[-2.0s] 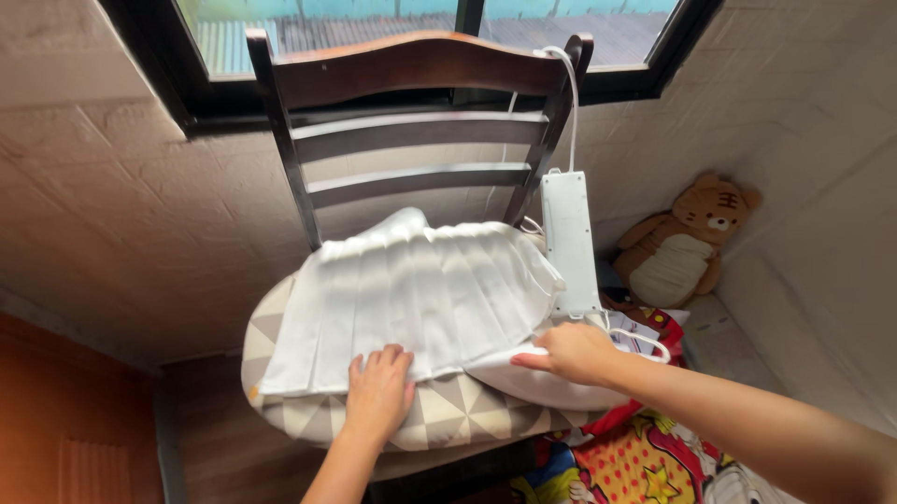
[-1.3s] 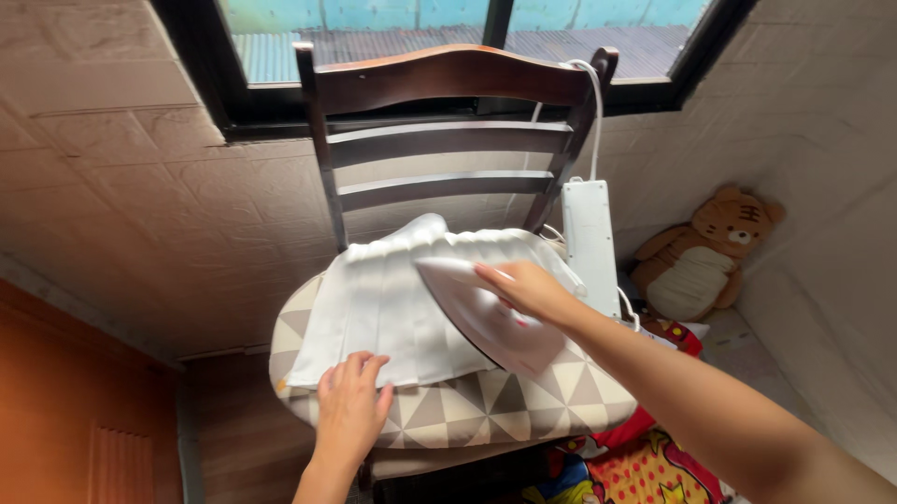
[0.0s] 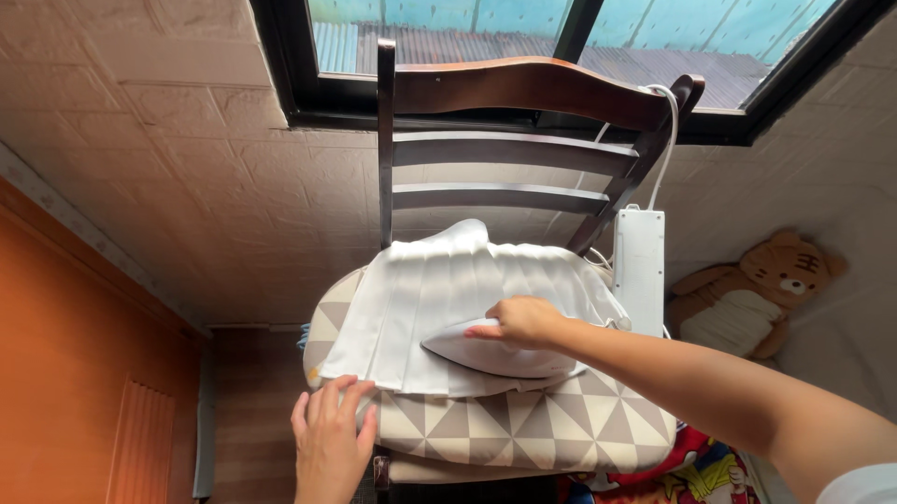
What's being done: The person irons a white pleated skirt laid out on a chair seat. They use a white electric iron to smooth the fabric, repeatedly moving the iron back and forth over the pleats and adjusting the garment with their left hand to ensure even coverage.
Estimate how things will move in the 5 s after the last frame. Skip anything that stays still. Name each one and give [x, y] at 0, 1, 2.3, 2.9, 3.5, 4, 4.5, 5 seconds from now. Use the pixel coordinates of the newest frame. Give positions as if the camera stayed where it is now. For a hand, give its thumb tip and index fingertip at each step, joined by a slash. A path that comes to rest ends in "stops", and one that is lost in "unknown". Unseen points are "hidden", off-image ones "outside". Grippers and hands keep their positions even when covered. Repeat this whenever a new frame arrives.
white electric iron: [505, 349] [509, 345] [497, 363] [526, 332] [625, 386] [786, 434] [767, 441] [740, 428]
white pleated skirt: [446, 305] [446, 305] [446, 305] [446, 305] [446, 305] [452, 316] [467, 306] [472, 323]
left hand: [374, 412]/[367, 384] [360, 404]/[352, 371] [442, 384]/[442, 339] [452, 387]/[452, 343] [481, 422]/[491, 356] [536, 357]/[548, 334] [450, 356]/[470, 351] [557, 450]/[556, 404]
right hand: [469, 336]/[495, 329] [495, 298]/[497, 320] [496, 307]/[495, 321] [536, 292]/[531, 308] [653, 347]/[637, 355] [843, 413]/[813, 417] [810, 418]/[779, 421] [779, 409]/[749, 412]

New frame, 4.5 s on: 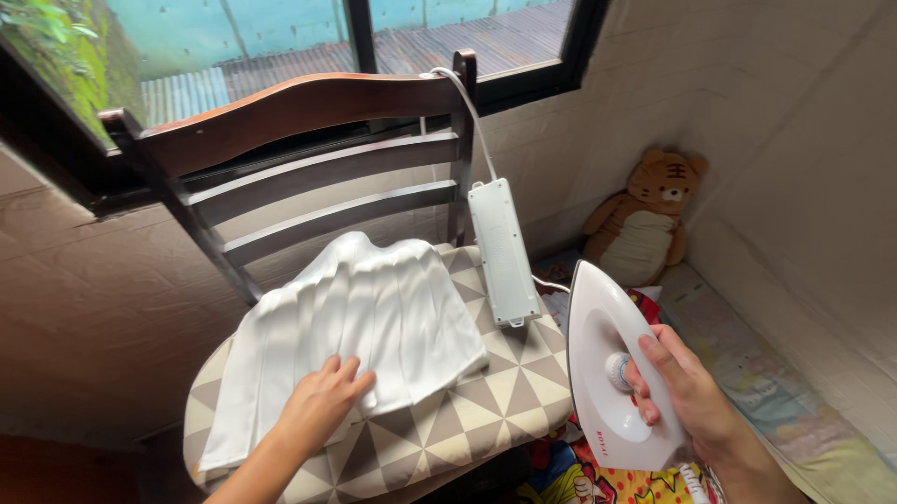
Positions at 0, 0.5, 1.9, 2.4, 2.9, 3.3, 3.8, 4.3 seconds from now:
white electric iron: [622, 371] [596, 369] [481, 397] [485, 378] [494, 384] [461, 371] [470, 408] [491, 443]
white pleated skirt: [350, 336] [342, 358] [319, 364] stops
left hand: [340, 395]/[359, 383] [467, 446]/[453, 403] [400, 459]/[404, 426] [401, 459]/[403, 426] [398, 462]/[398, 439] [399, 467]/[398, 431] [394, 459]/[399, 423] [417, 310]/[427, 303]
right hand: [645, 338]/[631, 347] [618, 340]/[603, 349] [466, 346]/[467, 354] [471, 333]/[473, 345] [489, 339]/[489, 351] [457, 325]/[458, 333] [459, 360]/[463, 370] [491, 423]/[488, 430]

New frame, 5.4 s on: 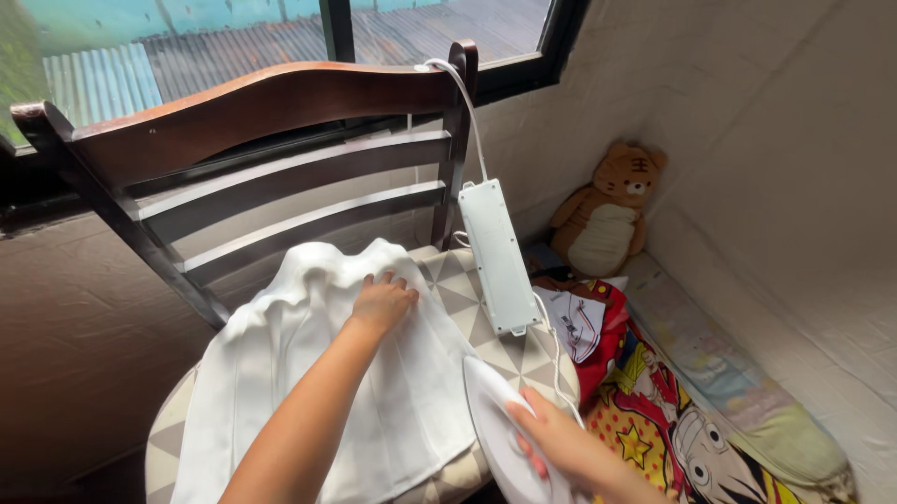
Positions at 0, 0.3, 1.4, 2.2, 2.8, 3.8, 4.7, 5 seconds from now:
white electric iron: [512, 437] [509, 426] [450, 406] [585, 325] [411, 278] [371, 313] [395, 367] [401, 380]
white pleated skirt: [362, 389] [362, 389] [362, 389] [333, 385] [365, 404] [338, 408] stops
left hand: [408, 302]/[411, 302] [399, 304]/[405, 300] [384, 502]/[386, 460] [414, 448]/[399, 450] [426, 454]/[421, 462] [429, 447]/[420, 447] [450, 497]/[431, 485] outside
right hand: [509, 407]/[503, 412] [502, 385]/[500, 393] [434, 365]/[437, 363] [582, 294]/[579, 303] [375, 272]/[387, 258] [357, 320]/[365, 284] [413, 395]/[403, 348] [417, 409]/[403, 363]

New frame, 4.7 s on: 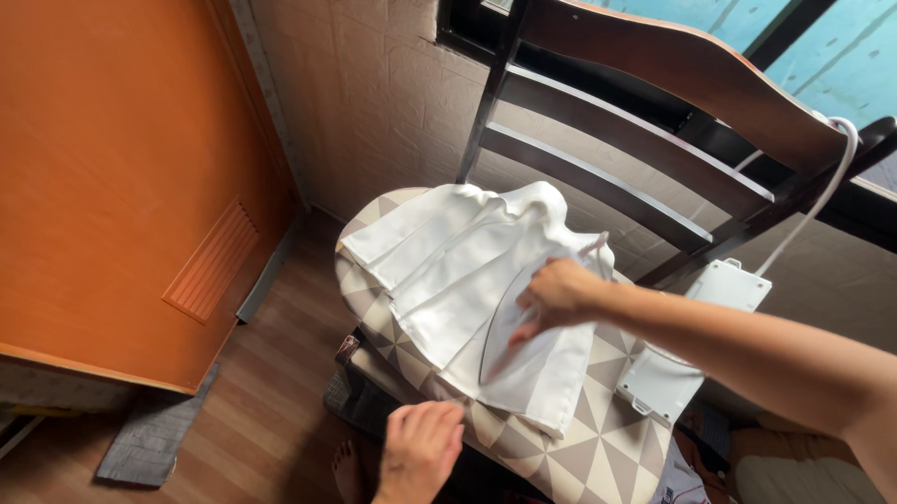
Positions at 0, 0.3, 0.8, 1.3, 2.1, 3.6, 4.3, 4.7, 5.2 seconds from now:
white electric iron: [524, 319] [519, 330] [536, 315] [520, 341] [573, 298] [549, 286] [523, 326] [511, 342] [538, 308]
left hand: [457, 432]/[458, 407] [424, 437]/[425, 414] [429, 429]/[434, 398] [446, 416]/[460, 378] [520, 420]/[522, 414] [480, 397]/[477, 385] [475, 432]/[473, 416] [393, 405]/[385, 386] [355, 438]/[342, 417]
right hand: [515, 347]/[542, 317] [508, 357]/[530, 325] [519, 341]/[543, 314] [517, 369]/[540, 338] [561, 320]/[597, 291] [537, 296]/[587, 268] [517, 358]/[532, 324] [508, 376]/[529, 337] [526, 341]/[547, 311]

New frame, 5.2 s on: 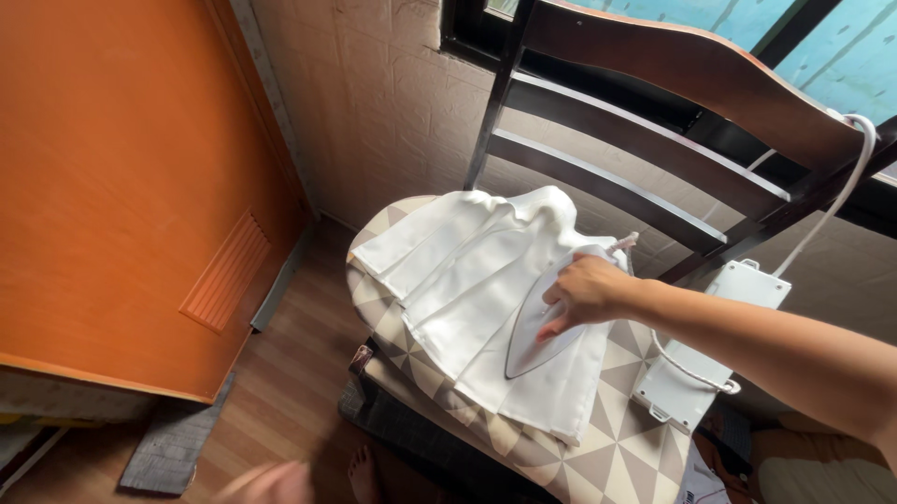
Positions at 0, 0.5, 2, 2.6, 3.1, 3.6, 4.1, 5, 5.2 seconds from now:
white electric iron: [552, 315] [535, 340] [548, 325] [598, 262] [536, 294] [513, 303] [495, 336] [510, 312] [544, 290]
left hand: [372, 446]/[359, 425] [469, 373]/[452, 362] [455, 381]/[451, 375] [459, 392]/[458, 377] [470, 417]/[469, 391] [370, 448]/[362, 440] [375, 432]/[366, 413] [371, 389]/[358, 370] [446, 397]/[433, 371]
right hand: [541, 347]/[561, 317] [531, 375]/[550, 338] [524, 332]/[561, 314] [586, 253]/[610, 250] [513, 315]/[546, 289] [499, 327]/[532, 301] [491, 355]/[519, 325] [503, 338]/[532, 310] [535, 293]/[566, 278]

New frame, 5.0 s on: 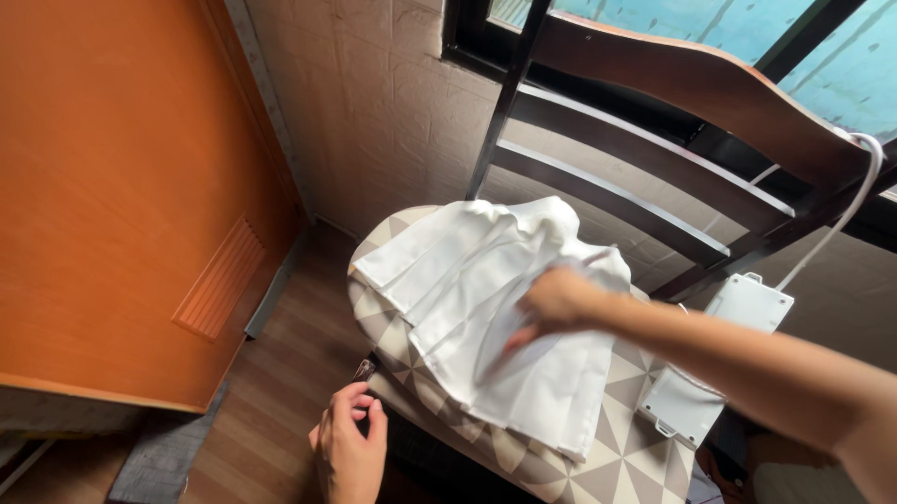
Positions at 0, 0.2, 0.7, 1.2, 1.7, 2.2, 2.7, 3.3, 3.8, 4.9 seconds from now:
white electric iron: [520, 325] [554, 302] [591, 304] [581, 343] [621, 327] [609, 314] [601, 318] [597, 328] [573, 314] [536, 317]
white pleated skirt: [482, 305] [482, 305] [482, 305] [482, 305] [502, 315] [500, 313] [500, 316] [494, 313] [490, 317] [485, 317]
left hand: [379, 405]/[366, 386] [457, 414]/[443, 387] [476, 410]/[479, 388] [459, 368]/[411, 330] [454, 363]/[444, 355] [453, 378]/[439, 364] [453, 353]/[412, 317] [454, 374]/[443, 356] [468, 397]/[459, 380] [449, 393]/[441, 378]
right hand: [513, 352]/[541, 322] [545, 306]/[576, 290] [575, 325]/[612, 302] [577, 353]/[597, 333] [613, 331]/[626, 311] [600, 319]/[622, 300] [592, 322]/[607, 301] [589, 333]/[623, 315] [559, 315]/[598, 300] [509, 319]/[555, 301]

